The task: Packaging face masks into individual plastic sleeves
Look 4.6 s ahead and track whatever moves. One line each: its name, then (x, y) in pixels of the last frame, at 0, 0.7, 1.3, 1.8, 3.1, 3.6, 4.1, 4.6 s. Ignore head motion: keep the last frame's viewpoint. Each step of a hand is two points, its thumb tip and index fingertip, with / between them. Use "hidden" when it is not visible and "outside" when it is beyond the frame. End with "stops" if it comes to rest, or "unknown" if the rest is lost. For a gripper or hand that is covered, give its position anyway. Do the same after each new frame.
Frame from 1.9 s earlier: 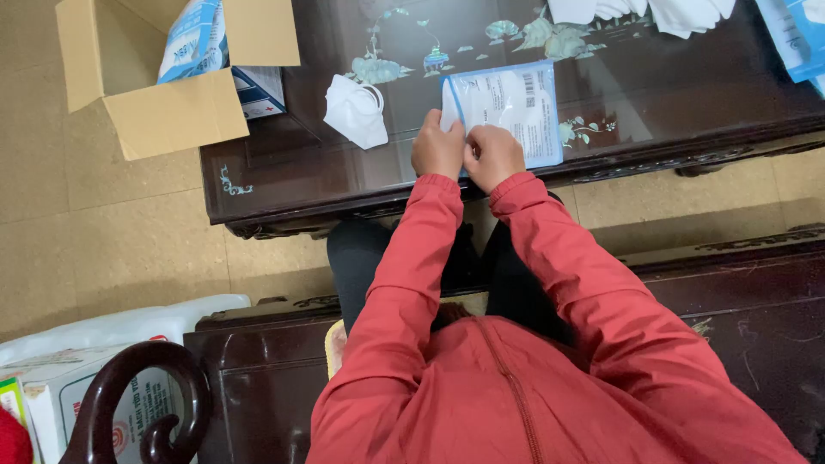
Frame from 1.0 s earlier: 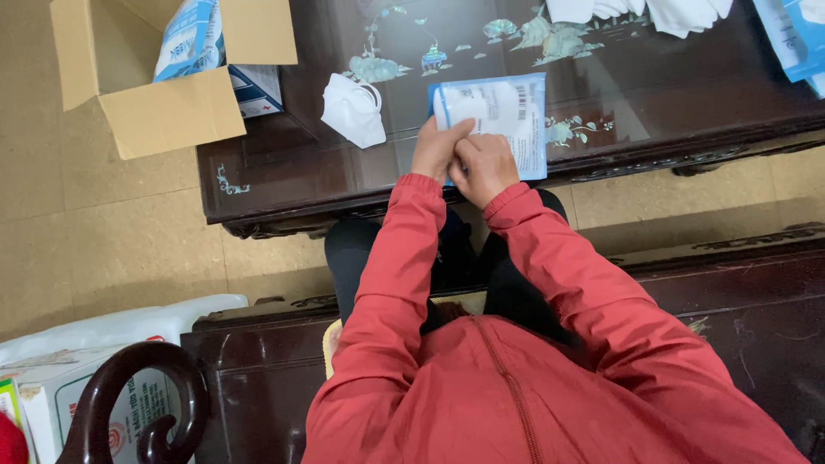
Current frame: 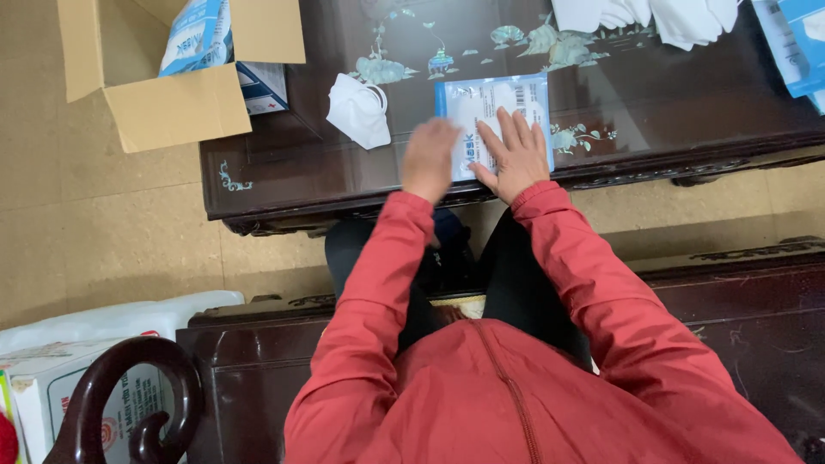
white folded face mask: (358, 111) (353, 117) (445, 184) (447, 197) (424, 140) (433, 132) (437, 130) (456, 124)
left hand: (449, 143)/(462, 132) (323, 114)/(319, 111) (405, 156)/(399, 130) (441, 197)/(435, 190) (427, 135)/(423, 132) (436, 132)/(428, 134) (438, 134)/(426, 134) (446, 114)/(450, 124)
right hand: (469, 165)/(480, 124) (470, 165)/(480, 124) (457, 167)/(460, 145) (502, 179)/(518, 152) (456, 162)/(460, 153) (457, 154)/(463, 157) (453, 157)/(460, 162) (445, 164)/(455, 165)

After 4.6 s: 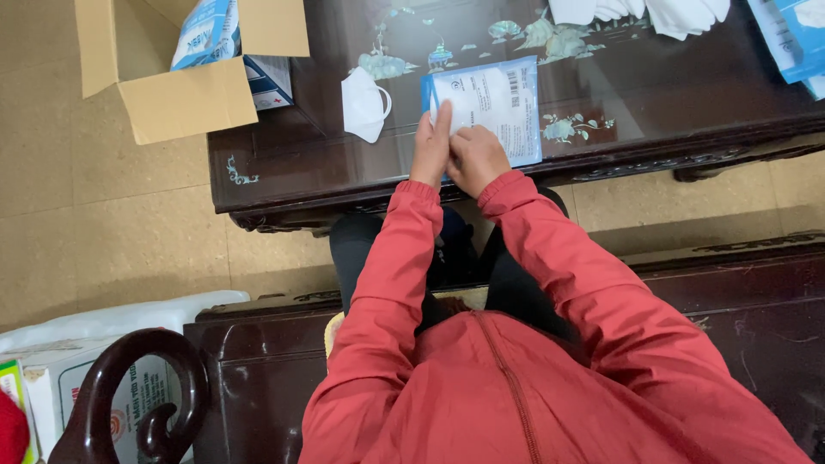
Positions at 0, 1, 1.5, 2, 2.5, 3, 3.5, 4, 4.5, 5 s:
white folded face mask: (362, 104) (362, 104) (364, 97) (365, 99) (459, 190) (457, 216) (455, 205) (450, 208) (456, 204) (416, 160)
left hand: (447, 104)/(452, 116) (472, 167)/(471, 135) (389, 130)/(364, 95) (360, 124)/(351, 126) (428, 204)/(430, 196) (437, 207)/(430, 192) (442, 205)/(437, 192) (434, 207)/(430, 192) (451, 203)/(449, 184) (419, 157)/(412, 153)
right hand: (448, 155)/(457, 156) (476, 150)/(479, 116) (475, 161)/(477, 126) (475, 160)/(476, 126) (479, 184)/(470, 151) (466, 213)/(468, 186) (501, 181)/(484, 180) (500, 187)/(500, 165) (472, 199)/(474, 182) (452, 154)/(466, 139)

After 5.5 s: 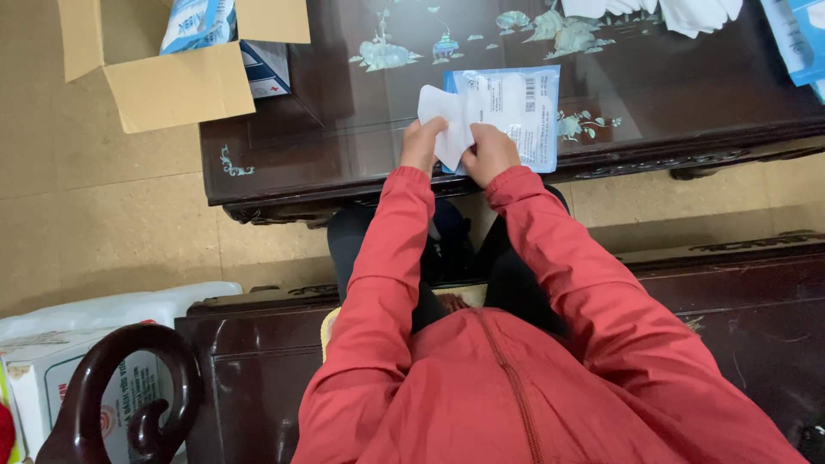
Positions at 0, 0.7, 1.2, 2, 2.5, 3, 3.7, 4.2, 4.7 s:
blue and clear plastic mask sleeve: (501, 120) (501, 120) (494, 135) (498, 143) (499, 148) (484, 150) (164, 7) (179, 8) (159, 21)
stack of white folded face masks: (607, 6) (607, 6) (607, 6) (607, 6) (607, 6) (607, 6) (607, 6) (607, 6) outside
left hand: (448, 124)/(442, 118) (458, 130)/(438, 111) (476, 104)/(477, 104) (482, 126)/(481, 136) (447, 142)/(429, 130) (452, 156)/(447, 150) (140, 57)/outside (221, 26)/outside (350, 115)/(347, 101)
right hand: (466, 149)/(467, 146) (464, 147)/(467, 152) (450, 163)/(457, 164) (518, 150)/(555, 116) (519, 154)/(534, 136) (506, 156)/(518, 139) (532, 193)/(530, 179) (558, 167)/(553, 154) (574, 23)/outside

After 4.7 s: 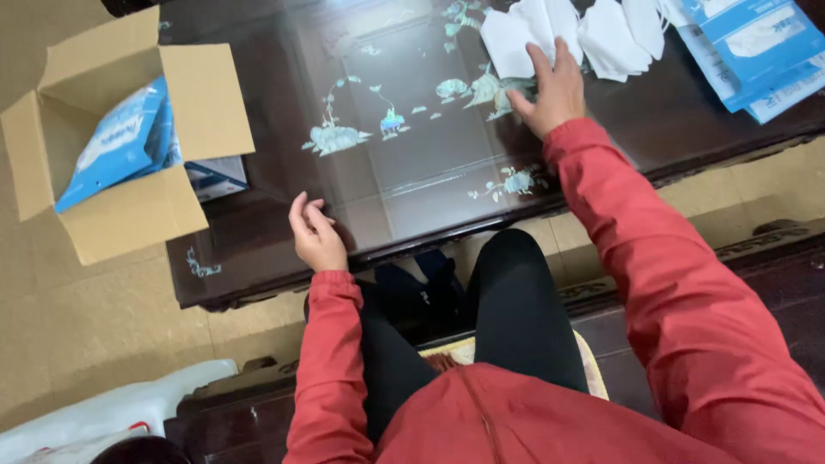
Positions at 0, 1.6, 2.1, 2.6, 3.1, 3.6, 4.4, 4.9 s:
stack of white folded face masks: (531, 36) (429, 124) (348, 198) stops
blue and clear plastic mask sleeve: hidden hidden hidden hidden (559, 118) (540, 134) (508, 155) (508, 155)
left hand: (309, 209)/(304, 196) (456, 147)/(448, 120) (456, 149)/(446, 122) (439, 161)/(427, 136) (411, 191)/(399, 167) (383, 207)/(373, 181) (348, 204)/(308, 204) (343, 218)/(310, 215)
right hand: (512, 92)/(529, 49) outside unknown

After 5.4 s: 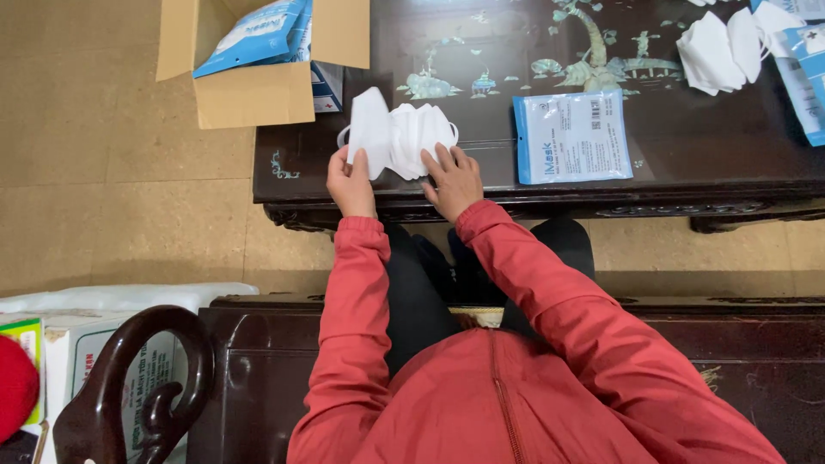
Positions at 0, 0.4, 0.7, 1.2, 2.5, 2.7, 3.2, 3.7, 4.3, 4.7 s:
blue and clear plastic mask sleeve: (572, 137) (572, 137) (572, 137) (572, 137) (572, 137) (577, 131) (576, 131) (571, 127) (547, 131) (560, 139)
white folded face mask: (369, 131) (426, 167) (465, 175) (491, 199) (481, 185) (495, 156) (510, 144) (513, 132) (528, 129) hidden
left hand: (360, 154)/(353, 148) (406, 172)/(402, 161) (465, 202)/(431, 147) (474, 188)/(467, 180) (493, 175)/(489, 168) (512, 150)/(505, 145) (527, 142)/(510, 139) (526, 135)/(512, 140) (531, 140)/(513, 135) (532, 135)/(519, 134)
right hand: (424, 184)/(422, 153) (446, 151)/(456, 110) (481, 176)/(494, 136) (495, 204)/(498, 191) (515, 180)/(521, 171) (524, 160)/(546, 144) (531, 154)/(539, 158) (525, 155)/(530, 158) (534, 159)/(538, 145) (529, 170)/(543, 139)

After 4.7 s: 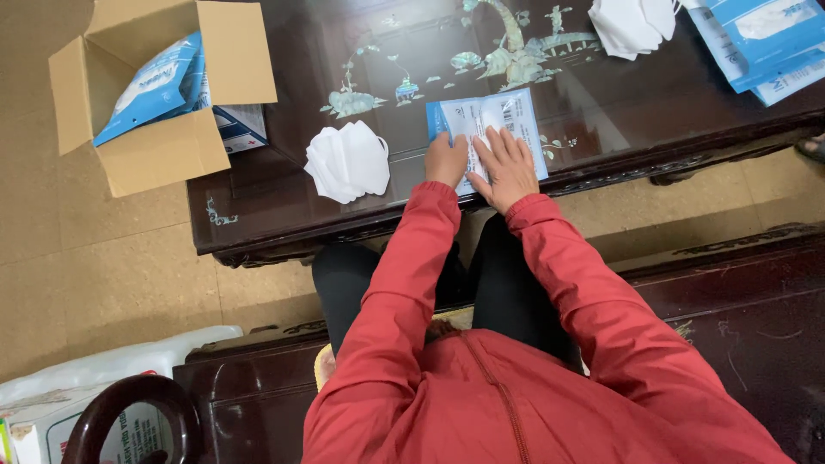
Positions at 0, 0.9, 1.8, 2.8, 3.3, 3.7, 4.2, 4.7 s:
white folded face mask: hidden hidden (348, 155) (430, 211) (420, 212) (431, 210) (415, 174) (437, 147)
left hand: (463, 135)/(453, 135) (399, 174)/(375, 155) (361, 178)/(357, 180) (409, 198)/(406, 186) (422, 204)/(417, 201) (438, 207)/(434, 197) (429, 165)/(423, 163) (445, 145)/(431, 143)
right hand: (466, 173)/(474, 138) (472, 174)/(473, 142) (472, 172)/(474, 142) (435, 203)/(439, 190) (447, 225)/(446, 198) (447, 212)/(446, 198) (447, 172)/(466, 155) (456, 161)/(465, 165)

